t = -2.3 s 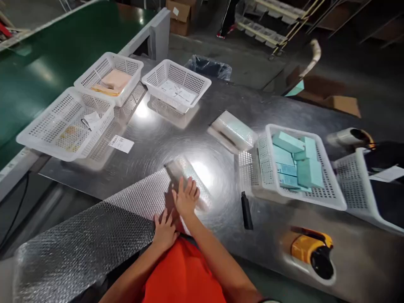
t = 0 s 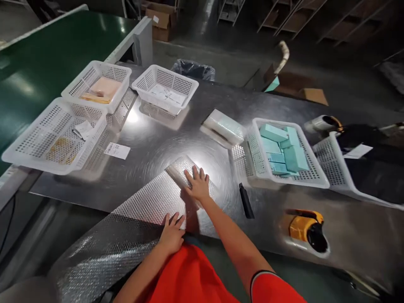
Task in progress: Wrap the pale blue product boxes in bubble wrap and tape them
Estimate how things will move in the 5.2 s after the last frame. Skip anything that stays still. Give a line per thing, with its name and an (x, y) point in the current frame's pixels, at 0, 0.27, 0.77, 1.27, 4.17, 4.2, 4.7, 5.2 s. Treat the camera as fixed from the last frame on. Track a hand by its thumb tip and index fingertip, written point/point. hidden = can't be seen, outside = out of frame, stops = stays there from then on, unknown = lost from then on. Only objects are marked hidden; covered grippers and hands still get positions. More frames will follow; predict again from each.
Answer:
bubble-wrapped bundle of pale blue boxes: (191, 177) (193, 175) (194, 175) (196, 179) (213, 184) (213, 184) (211, 188) (214, 187)
long bubble wrap sheet: (123, 234) (128, 229) (158, 213) (151, 223) (166, 199) stops
black utility knife: (246, 201) (246, 201) (246, 201) (254, 199) (252, 203) (254, 206) stops
yellow tape dispenser: (308, 231) (308, 231) (308, 231) (308, 231) (308, 231) (308, 231) (311, 235) (248, 202)
left hand: (185, 243)/(186, 238) (183, 242)/(186, 237) (173, 218)/(178, 207) (168, 201)/(167, 192) (222, 186)/(227, 181) (222, 187)/(229, 183) (220, 193)/(220, 189) (222, 194)/(224, 188)
right hand: (187, 187)/(186, 171) (189, 186)/(190, 169) (199, 181)/(199, 171) (253, 203)/(250, 198) (252, 215)/(261, 206) (266, 218)/(276, 212) (311, 242)/(309, 246) (264, 201)/(252, 208)

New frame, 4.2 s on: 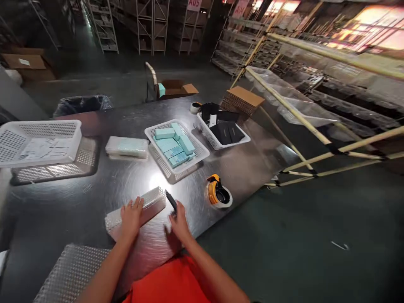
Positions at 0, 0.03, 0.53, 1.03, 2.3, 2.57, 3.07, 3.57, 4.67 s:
bubble-wrapped bundle of pale blue boxes: (136, 210) (136, 210) (136, 216) (137, 213) (156, 234) (160, 245) (159, 246) (159, 243) hidden
yellow tape dispenser: (218, 192) (218, 192) (217, 194) (153, 216) (180, 292) (181, 294) (184, 286) (208, 302) (160, 296)
left hand: (136, 212)/(142, 201) (137, 212)/(144, 201) (137, 220)/(139, 213) (139, 219)/(142, 210) (161, 251)/(164, 224) (164, 260)/(170, 235) (166, 262)/(170, 236) (162, 261)/(164, 231) unknown
right hand: (173, 215)/(177, 200) (183, 209)/(188, 197) (216, 202)/(218, 204) (156, 210)/(155, 221) (186, 288)/outside (185, 283)/(184, 296) (182, 262)/(186, 269) (207, 287)/(209, 299) (166, 299)/outside

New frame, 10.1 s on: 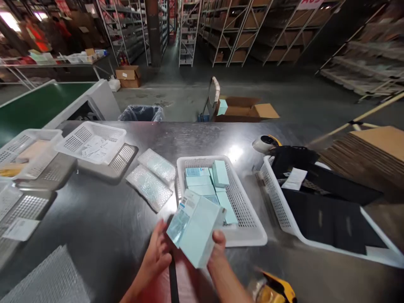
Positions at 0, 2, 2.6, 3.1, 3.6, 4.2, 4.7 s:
long bubble wrap sheet: (50, 282) (50, 282) (50, 282) outside outside outside outside
stack of pale blue product boxes: (196, 227) outside outside (146, 288) (104, 272) (68, 259) (60, 262)
left hand: (168, 257)/(162, 222) outside outside/(69, 288) (84, 291)/(76, 277) (66, 302)/(80, 287) outside/(70, 293) (43, 290)/(49, 280)
right hand: (213, 228)/(194, 213) outside outside/(71, 296) (152, 275)/(151, 264) unknown

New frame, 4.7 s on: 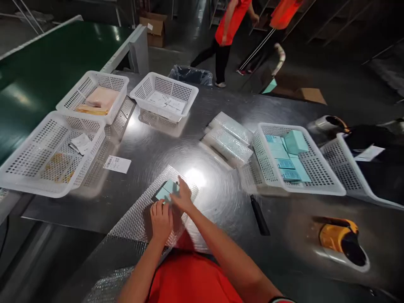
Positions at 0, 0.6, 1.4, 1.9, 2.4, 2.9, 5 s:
long bubble wrap sheet: (126, 240) (135, 232) (158, 226) (161, 233) (117, 260) (114, 277) (155, 217)
stack of pale blue product boxes: (169, 194) (172, 197) (169, 192) (157, 201) (162, 212) (156, 217) (203, 165)
left hand: (168, 210)/(169, 204) (170, 206)/(178, 198) (168, 206)/(180, 190) (157, 211)/(168, 208) (160, 229)/(161, 215) unknown
right hand: (173, 191)/(178, 177) (184, 185)/(182, 187) (171, 206)/(174, 187) (168, 212)/(168, 201) (165, 219)/(166, 208) (161, 227)/(164, 208) (204, 171)/(210, 163)

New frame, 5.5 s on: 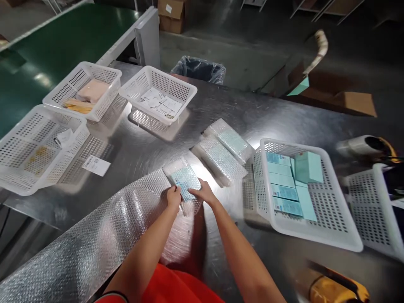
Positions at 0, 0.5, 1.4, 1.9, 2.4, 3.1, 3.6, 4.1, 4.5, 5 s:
long bubble wrap sheet: (95, 244) (109, 228) (93, 243) (88, 245) (72, 264) (67, 272) (43, 298) (39, 297) (75, 268) (62, 269)
stack of pale blue product boxes: (186, 183) (186, 184) (181, 180) (180, 180) (170, 188) (161, 197) (145, 211) (133, 215) (160, 199) (160, 204)
left hand: (179, 183)/(180, 187) (179, 184)/(181, 189) (176, 186)/(178, 189) (173, 185)/(175, 188) (170, 190)/(168, 188) (164, 221)/(174, 229) unknown

